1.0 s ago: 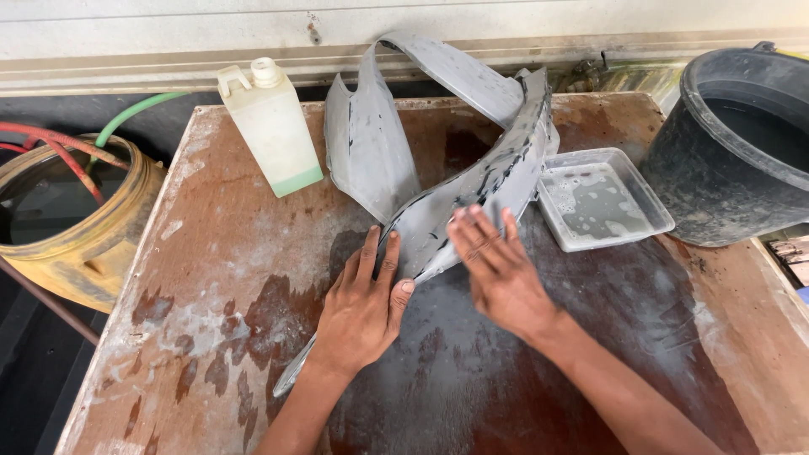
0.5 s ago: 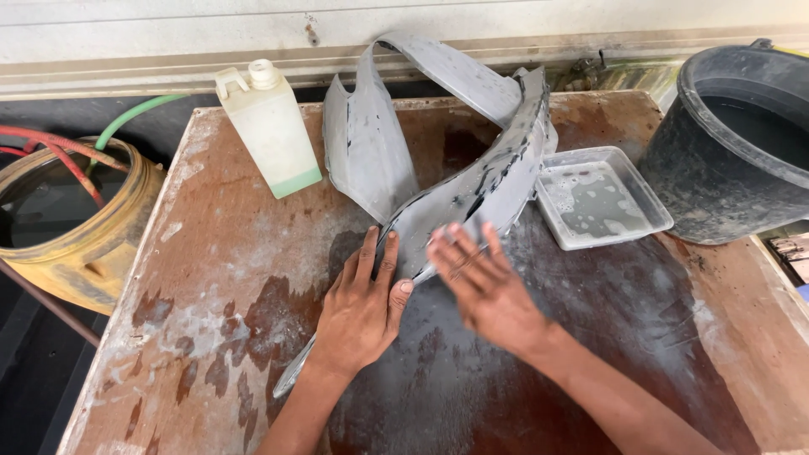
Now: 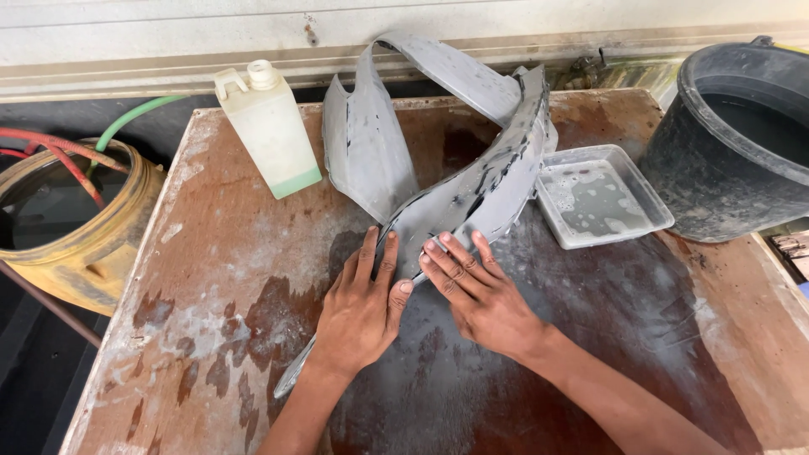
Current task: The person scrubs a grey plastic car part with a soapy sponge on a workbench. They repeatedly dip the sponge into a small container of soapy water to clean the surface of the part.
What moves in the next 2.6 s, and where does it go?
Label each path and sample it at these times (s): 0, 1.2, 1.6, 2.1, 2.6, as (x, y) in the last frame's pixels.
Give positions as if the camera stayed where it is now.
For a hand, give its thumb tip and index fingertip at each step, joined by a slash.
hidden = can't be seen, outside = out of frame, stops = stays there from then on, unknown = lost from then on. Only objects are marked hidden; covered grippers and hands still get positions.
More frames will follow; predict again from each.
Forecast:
small grey scrubbing sponge: (437, 246) (443, 255) (451, 249) (431, 265) (478, 227)
right hand: (455, 286)/(418, 257) (451, 280)/(425, 262) (453, 279)/(436, 250) (426, 303)/(414, 278) (473, 246)/(472, 239)

